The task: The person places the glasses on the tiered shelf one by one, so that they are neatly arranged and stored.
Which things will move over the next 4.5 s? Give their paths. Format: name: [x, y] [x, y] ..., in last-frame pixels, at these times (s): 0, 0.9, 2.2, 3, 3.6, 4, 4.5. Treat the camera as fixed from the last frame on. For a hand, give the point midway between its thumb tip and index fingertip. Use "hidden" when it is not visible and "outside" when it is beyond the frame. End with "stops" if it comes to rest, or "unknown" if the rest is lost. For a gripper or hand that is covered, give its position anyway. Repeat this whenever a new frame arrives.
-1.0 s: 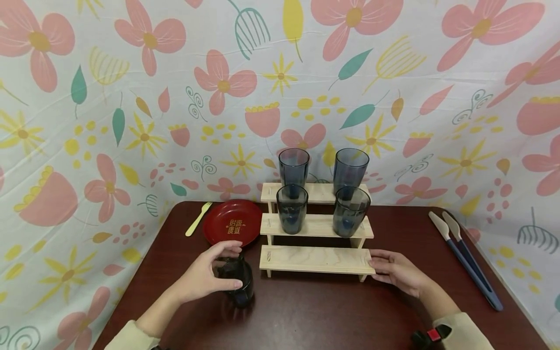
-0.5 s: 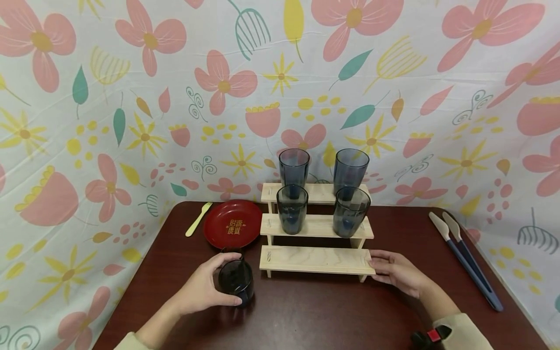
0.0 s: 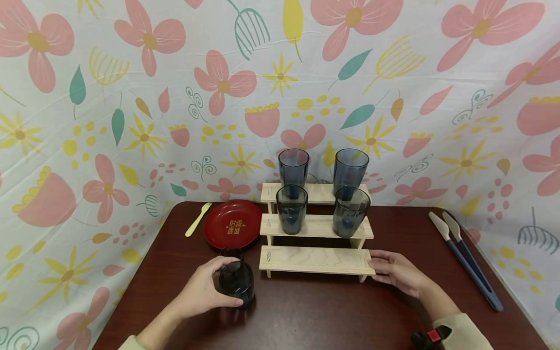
tall blue-gray tumbler: [236, 283] [261, 267] [344, 254] [350, 251] stops
left hand: [250, 280] [275, 262] [358, 245] [364, 244] [355, 246] [336, 254] [274, 257]

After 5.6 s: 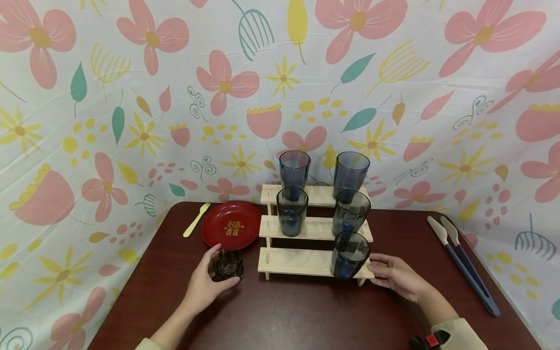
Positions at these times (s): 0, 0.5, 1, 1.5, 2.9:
short dark faceted glass: [228, 266] [228, 266] [226, 268] [240, 259] [290, 253]
left hand: [239, 261] [240, 261] [239, 263] [256, 257] [304, 251]

